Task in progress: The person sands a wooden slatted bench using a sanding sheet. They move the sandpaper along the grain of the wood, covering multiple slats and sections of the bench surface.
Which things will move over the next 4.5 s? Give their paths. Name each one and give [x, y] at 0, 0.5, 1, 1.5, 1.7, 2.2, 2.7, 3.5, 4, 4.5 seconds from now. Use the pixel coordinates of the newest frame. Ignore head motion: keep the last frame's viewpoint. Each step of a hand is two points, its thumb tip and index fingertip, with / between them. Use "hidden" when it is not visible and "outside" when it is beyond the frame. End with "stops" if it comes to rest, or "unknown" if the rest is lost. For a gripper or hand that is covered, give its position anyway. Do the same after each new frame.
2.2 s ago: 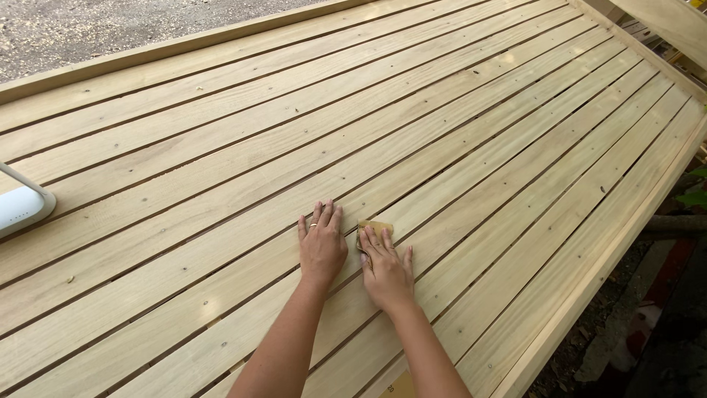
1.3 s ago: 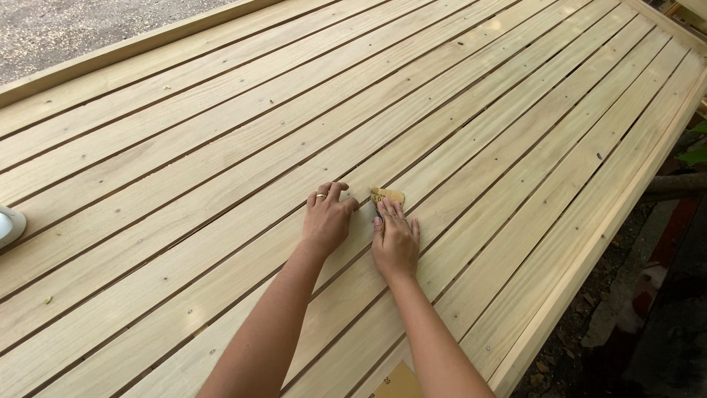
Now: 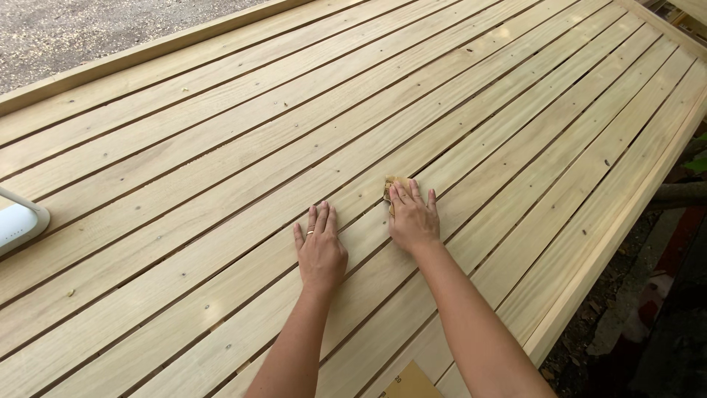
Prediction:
small tan and black sandpaper piece: [399, 190] [373, 219] [379, 227] [386, 204] [361, 202] [390, 187] [393, 182] [382, 193] [367, 209] [381, 219]
left hand: [329, 234]/[329, 205] [328, 226]/[317, 200] [337, 226]/[322, 200] [336, 224]/[323, 198] [334, 224]/[321, 199] [333, 225]/[321, 201] [333, 226]/[322, 203] [336, 226]/[326, 204] [352, 233]/[338, 202] [357, 227]/[362, 222]
right hand: [376, 220]/[376, 198] [363, 238]/[363, 211] [368, 241]/[370, 215] [384, 211]/[389, 217] [371, 198]/[366, 192] [394, 174]/[390, 168] [403, 169]/[399, 163] [388, 180]/[383, 181] [372, 199]/[367, 198] [406, 222]/[409, 207]

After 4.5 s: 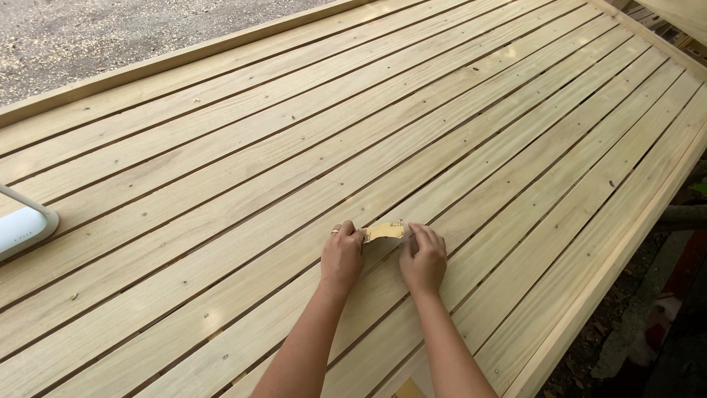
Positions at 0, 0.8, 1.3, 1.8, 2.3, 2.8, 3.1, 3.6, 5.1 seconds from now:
small tan and black sandpaper piece: [383, 231] [384, 230] [394, 217] [390, 219] [391, 219] [376, 225] [387, 220] [375, 229] [349, 231]
left hand: [359, 238]/[365, 233] [354, 237]/[364, 229] [370, 231]/[372, 227] [368, 230]/[372, 224] [367, 229]/[372, 224] [353, 231]/[361, 228] [364, 226]/[370, 222] [351, 234]/[359, 228] [209, 322]/[184, 300]
right hand: [408, 235]/[411, 220] [401, 240]/[402, 228] [403, 238]/[411, 218] [401, 241]/[406, 220] [401, 240]/[406, 220] [400, 239]/[403, 221] [399, 241]/[403, 221] [400, 240]/[402, 221] [334, 249]/[336, 230]

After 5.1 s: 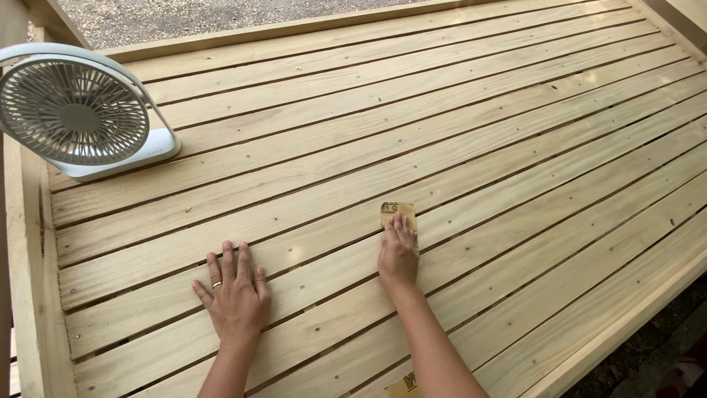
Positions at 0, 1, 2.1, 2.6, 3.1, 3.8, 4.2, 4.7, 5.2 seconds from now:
small tan and black sandpaper piece: [398, 217] [395, 213] [340, 278] [337, 238] [348, 239] [333, 254] [327, 257] [322, 258] [321, 259]
left hand: [258, 269]/[239, 244] [283, 254]/[268, 230] [318, 293]/[320, 255] [313, 244]/[313, 241] [315, 251]/[321, 249] [313, 270]/[319, 265] [314, 272]/[320, 266] [311, 275]/[318, 267] [310, 279]/[318, 270]
right hand: [380, 229]/[384, 213] [386, 231]/[380, 214] [351, 291]/[334, 278] [356, 234]/[358, 230] [367, 232]/[365, 231] [346, 251]/[341, 252] [340, 257]/[334, 256] [337, 260]/[331, 257] [335, 263]/[329, 262]

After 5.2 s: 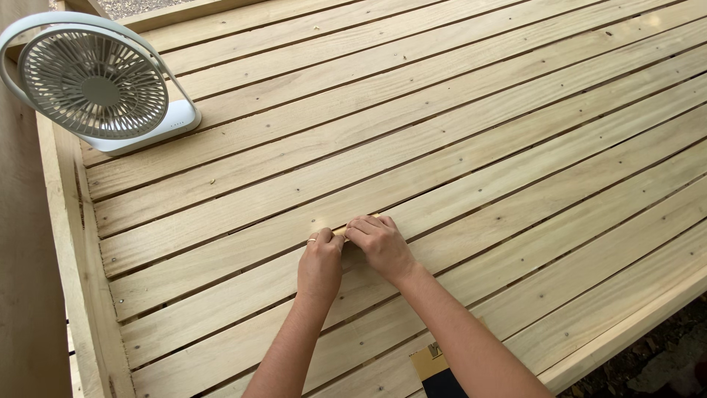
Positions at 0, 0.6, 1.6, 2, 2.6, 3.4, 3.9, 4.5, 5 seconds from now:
small tan and black sandpaper piece: [345, 230] [347, 229] [306, 244] [384, 195] [332, 252] [459, 208] [330, 244] [354, 281] [347, 276]
left hand: [334, 250]/[342, 241] [334, 250]/[342, 242] [283, 246]/[265, 219] [291, 243]/[272, 218] [287, 235]/[267, 212] [285, 271]/[267, 247] [290, 266]/[272, 243] stops
right hand: [358, 234]/[352, 233] [361, 232]/[355, 230] [308, 249]/[296, 234] [378, 207]/[379, 187] [340, 255]/[334, 236] [439, 218]/[442, 199] [325, 266]/[322, 243] [345, 292]/[340, 265] [341, 286]/[337, 259]

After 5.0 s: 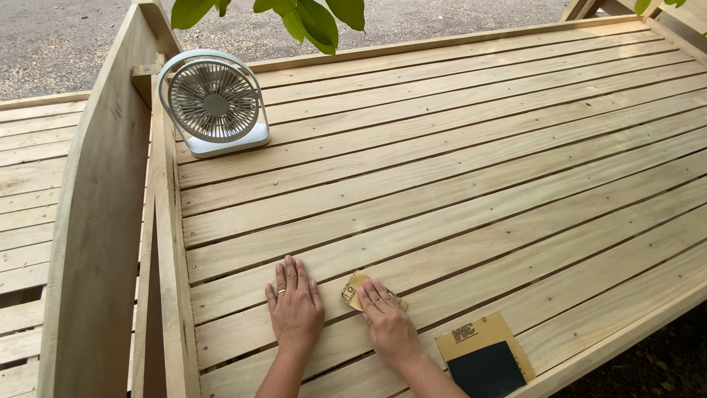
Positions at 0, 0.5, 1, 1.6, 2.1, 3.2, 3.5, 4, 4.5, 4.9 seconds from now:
small tan and black sandpaper piece: [367, 293] [332, 288] [233, 221] [261, 193] [268, 199] [276, 236] [217, 235] [226, 261] [259, 262] [236, 265]
left hand: [312, 281]/[296, 259] [337, 287]/[316, 249] [249, 237]/[238, 214] [280, 202]/[273, 179] [282, 214]/[280, 189] [281, 254]/[271, 224] [242, 252]/[226, 224] [253, 275]/[234, 248] [278, 282]/[262, 253] [258, 279]/[242, 254]
right hand: [361, 302]/[358, 277] [341, 287]/[337, 291] [382, 242]/[386, 231] [381, 272]/[382, 257] [381, 273]/[383, 256] [386, 268]/[387, 251] [389, 264]/[389, 250] [391, 259]/[388, 238] [395, 260]/[392, 243] [396, 259]/[392, 245]

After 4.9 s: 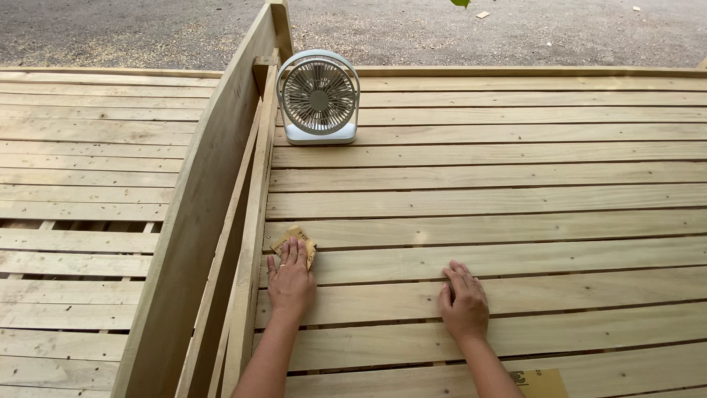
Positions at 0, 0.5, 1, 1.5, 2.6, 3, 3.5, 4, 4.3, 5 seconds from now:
small tan and black sandpaper piece: [294, 245] [324, 253] [302, 236] [414, 278] [315, 265] [391, 293] [411, 287] [421, 270] [412, 296] [418, 302]
left hand: [310, 264]/[301, 237] [343, 275]/[337, 244] [323, 255]/[314, 227] [411, 300]/[416, 267] [323, 291]/[321, 258] [388, 319]/[393, 285] [406, 310]/[416, 278] [418, 296]/[426, 266] [414, 320]/[420, 293] [321, 300]/[319, 281]
right hand: [446, 282]/[445, 267] [447, 282]/[445, 269] [448, 286]/[444, 278] [458, 281]/[461, 264] [437, 285]/[431, 272] [436, 284]/[430, 274] [441, 276]/[434, 266] [468, 299]/[462, 286] [471, 300]/[470, 290] [412, 307]/[425, 285]

